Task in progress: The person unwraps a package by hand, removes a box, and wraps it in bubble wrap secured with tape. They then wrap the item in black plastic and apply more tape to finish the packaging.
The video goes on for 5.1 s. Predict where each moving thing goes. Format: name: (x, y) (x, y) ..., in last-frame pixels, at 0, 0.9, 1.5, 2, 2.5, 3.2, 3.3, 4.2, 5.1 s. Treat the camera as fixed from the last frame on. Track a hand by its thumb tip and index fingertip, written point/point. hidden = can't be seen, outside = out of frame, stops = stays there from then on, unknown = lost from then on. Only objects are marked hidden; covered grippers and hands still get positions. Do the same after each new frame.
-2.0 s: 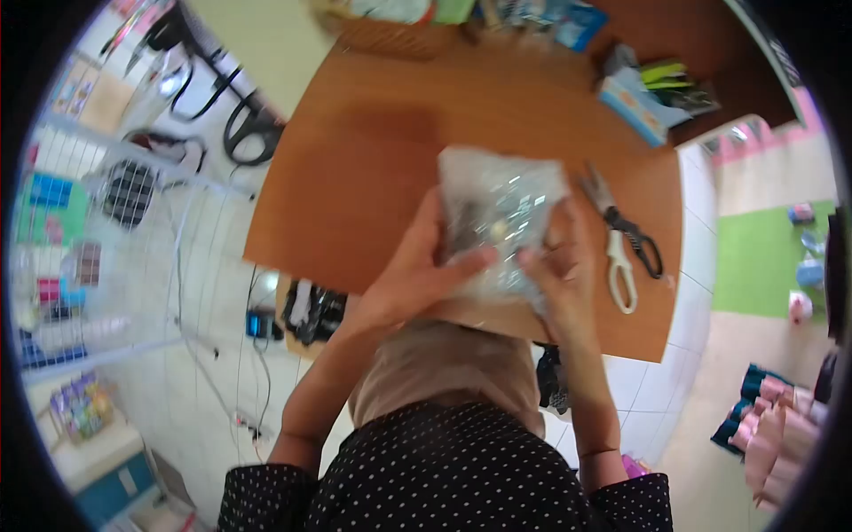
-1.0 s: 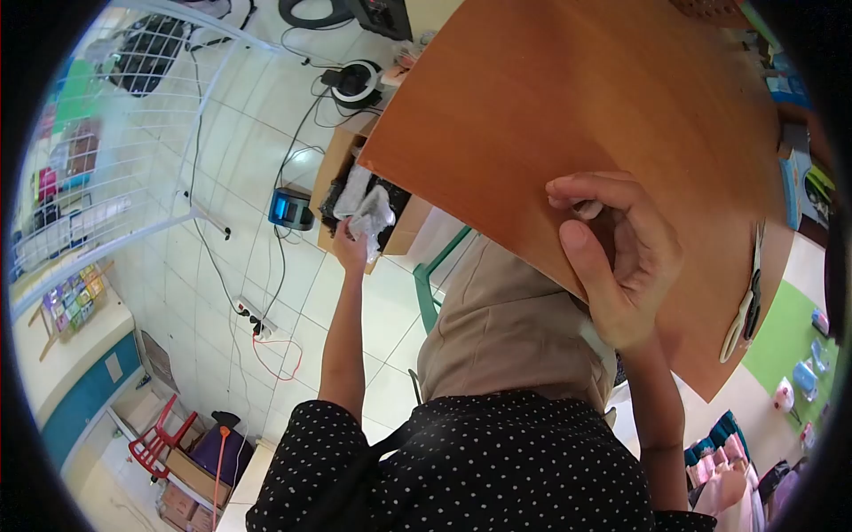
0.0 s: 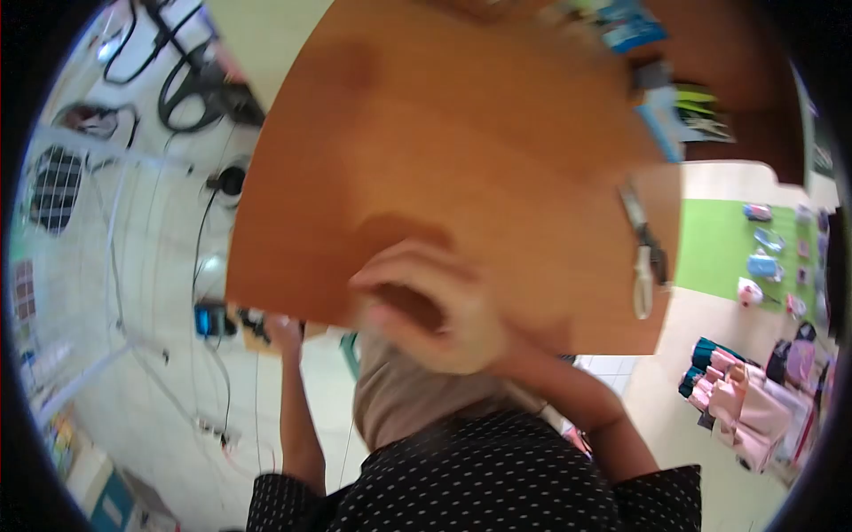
black and white scissors: (644, 245) (606, 140) (585, 95) stops
black bubble wrap sheet: hidden hidden hidden (533, 343) (529, 336) (554, 357) (541, 360) (647, 391) (689, 435)
crumpled translucent plastic wrap: hidden hidden hidden (652, 370) (652, 370) (652, 370) (652, 370) (652, 370) (627, 404)
left hand: (291, 306)/(283, 298) (383, 279)/(332, 225) (594, 295)/(595, 255) (597, 305)/(609, 285) (601, 306)/(612, 287) (578, 400)/(597, 392) (551, 378)/(574, 365) (525, 362)/(539, 334) (527, 352)/(540, 342)
right hand: (376, 310)/(364, 280) (599, 198)/(633, 160) (678, 363)/(675, 358) (562, 366)/(567, 359) (528, 341)/(536, 339) (553, 341)/(556, 341) (528, 345)/(537, 336) (657, 413)/(653, 396) (692, 471)/(698, 462)

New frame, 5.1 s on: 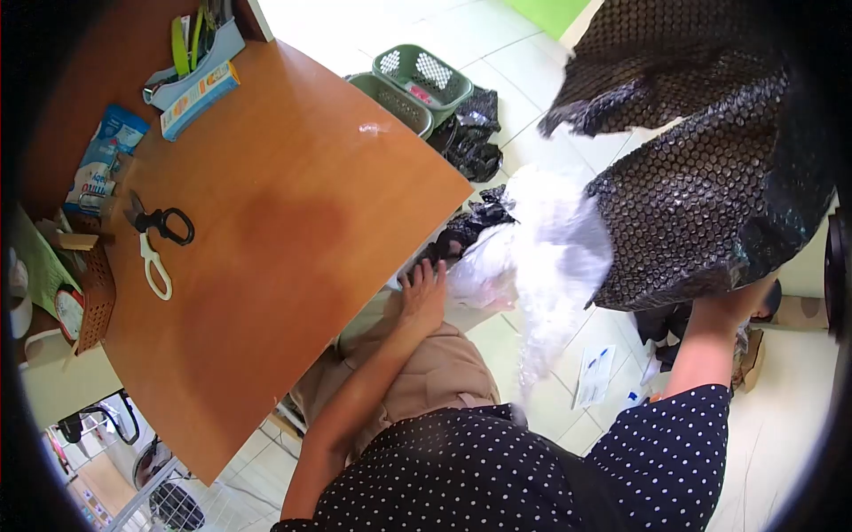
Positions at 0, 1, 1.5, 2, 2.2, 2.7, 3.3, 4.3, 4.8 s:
black and white scissors: (146, 231) (146, 231) (146, 231) (146, 231) (146, 231) (146, 231) (146, 231) (144, 233) (128, 192)
black bubble wrap sheet: (706, 173) (761, 176) (641, 13) hidden outside (264, 197) (269, 336) (257, 316) (257, 316)
white, blue and orange sunscreen box: (200, 100) (200, 100) (200, 100) (200, 100) (200, 100) (200, 100) (200, 100) (228, 101) (227, 124)
crumpled translucent plastic wrap: (546, 259) (517, 302) (402, 346) hidden hidden hidden hidden hidden hidden
left hand: (439, 295)/(446, 270) (480, 281)/(493, 250) (703, 331)/(651, 105) (388, 41)/outside unknown

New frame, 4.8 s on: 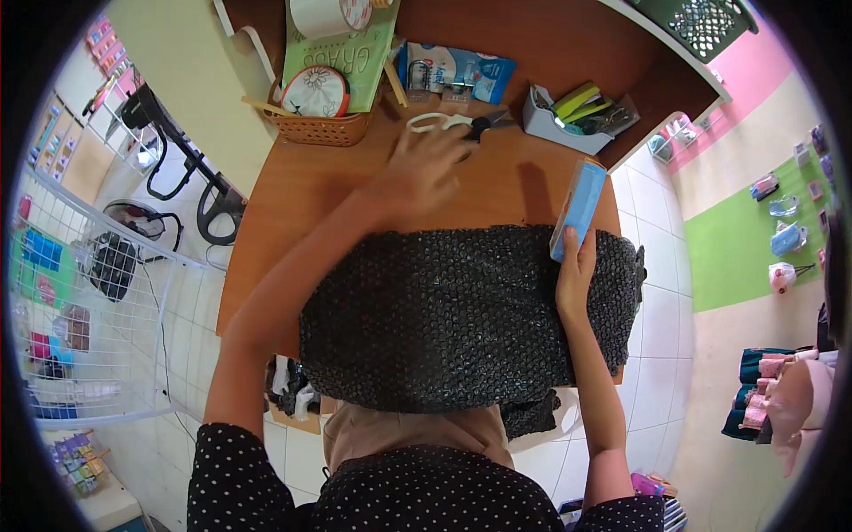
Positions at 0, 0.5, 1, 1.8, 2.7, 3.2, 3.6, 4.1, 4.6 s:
black and white scissors: (466, 125) (463, 127) (463, 127) (463, 127) (463, 127) (470, 138) (484, 141) (593, 272) (489, 412)
black bubble wrap sheet: (466, 317) (455, 264) (443, 267) (443, 267) (443, 267) (443, 267) (443, 267) (443, 267) (458, 268)
white, blue and orange sunscreen box: (578, 210) (513, 209) (405, 244) (376, 235) (380, 236) stops
left hand: (460, 181)/(468, 156) (416, 284)/(390, 216) (386, 273)/(353, 225) (385, 271)/(356, 220) (406, 276)/(375, 218) (440, 353)/(441, 318) (439, 356)/(436, 329) (443, 350)/(439, 337) (442, 341)/(461, 323)
right hand: (570, 226)/(565, 225) (505, 224)/(534, 199) (389, 297)/(416, 225) (469, 265)/(458, 254) (469, 214)/(468, 203) (481, 158)/(459, 150) (476, 159)/(506, 156) (609, 321)/(553, 313) (523, 462)/(480, 448)

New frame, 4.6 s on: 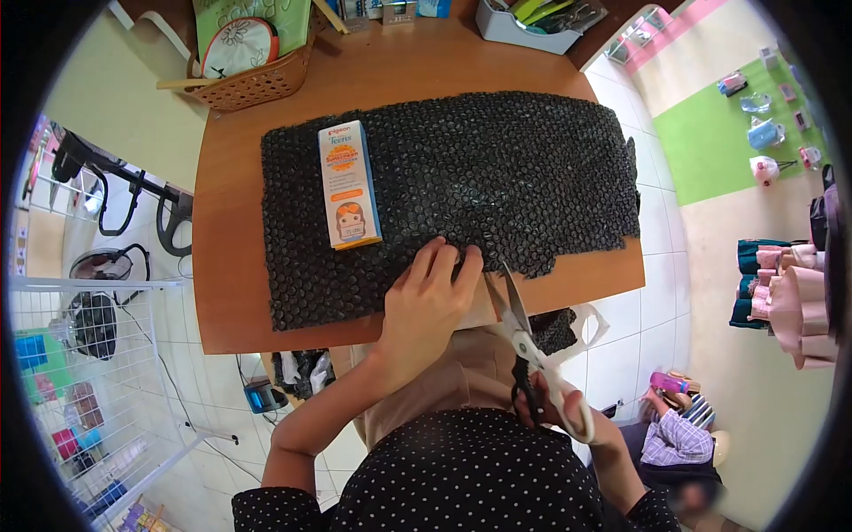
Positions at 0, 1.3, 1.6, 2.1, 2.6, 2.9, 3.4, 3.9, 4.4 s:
black and white scissors: (524, 346) (510, 303) (509, 295) (501, 267) (496, 245) (494, 236) (490, 214) (490, 214) (484, 198)
left hand: (453, 279)/(468, 252) (461, 294)/(474, 269) (461, 294)/(473, 269) unknown
right hand: (578, 393)/(522, 386) (540, 327)/(503, 343) (535, 319)/(502, 328) (533, 289)/(494, 300) (525, 266)/(498, 302) (521, 250)/(495, 295) (527, 228)/(494, 271) (518, 221)/(498, 276) (516, 204)/(486, 243)

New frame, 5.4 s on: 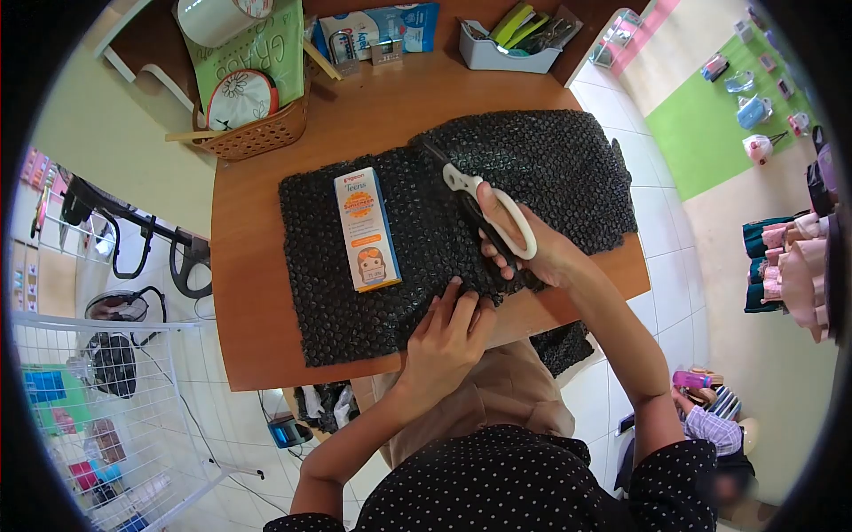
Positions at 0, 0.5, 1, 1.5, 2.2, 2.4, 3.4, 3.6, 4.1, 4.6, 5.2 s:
black and white scissors: (467, 190) (510, 124) (487, 84) stops
black bubble wrap sheet: (433, 226) (431, 227) (381, 244) (396, 243) (418, 241) (421, 248) (397, 246) (398, 248) (399, 239) (407, 230) (405, 227)
black bubble wrap offcut: hidden hidden (536, 190) (591, 196) (564, 344) stops
white, blue and orange sunscreen box: (367, 229) (367, 229) (367, 229) (381, 224) (421, 221) (430, 221) (413, 295) (420, 295) (434, 287) (441, 268) (438, 249)
left hand: (474, 321)/(482, 303) (469, 318)/(479, 300) (469, 312)/(472, 307) (460, 314)/(466, 304) (477, 334)/(486, 322) (482, 339)/(492, 329) (400, 350)/(319, 292) (399, 348)/(359, 302) (414, 327)/(404, 324) (425, 301)/(418, 285) (423, 267)/(415, 265)
right hand: (486, 184)/(474, 232) (513, 135)/(510, 173) (514, 94)/(515, 75) (630, 214)/(628, 199) (659, 270)/(660, 257) (624, 214)/(622, 190) (458, 309)/(419, 270) (464, 308)/(426, 271) (477, 321)/(474, 310) (476, 286)/(477, 273) (460, 257)/(471, 248)

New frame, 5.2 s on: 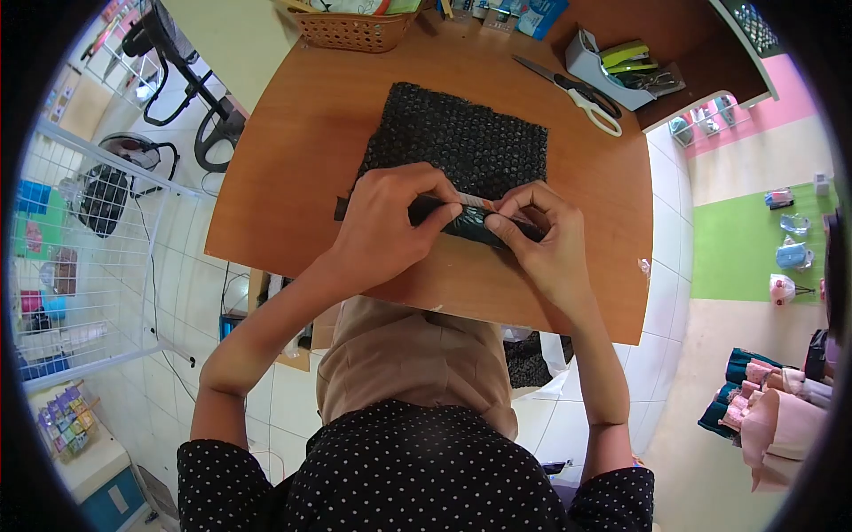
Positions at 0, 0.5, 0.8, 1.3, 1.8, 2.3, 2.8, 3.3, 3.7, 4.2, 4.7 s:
black bubble wrap sheet: (453, 166) (456, 160) (465, 154) (446, 156) (430, 167) (411, 181) (411, 187) (412, 184) (411, 185) (409, 183) (408, 178)
white, blue and orange sunscreen box: (473, 202) hidden hidden hidden hidden hidden hidden (493, 208) (493, 204) (489, 200) (481, 196)
small clear tape roll: outside outside outside outside (505, 32) (527, 227) (533, 251) (529, 263) (530, 261) (510, 271) (506, 272)
left hand: (452, 210)/(446, 204) (450, 201)/(442, 201) (454, 198)/(445, 193) (458, 194)/(449, 190) (454, 203)/(446, 203) (457, 223)/(449, 221) (460, 232)/(454, 232) (461, 230)/(465, 214) (461, 229)/(459, 222) (460, 228)/(456, 220) (457, 215)/(447, 214)
right hand: (489, 219)/(503, 216) (525, 237)/(528, 225) (636, 116)/(637, 105) outside unknown

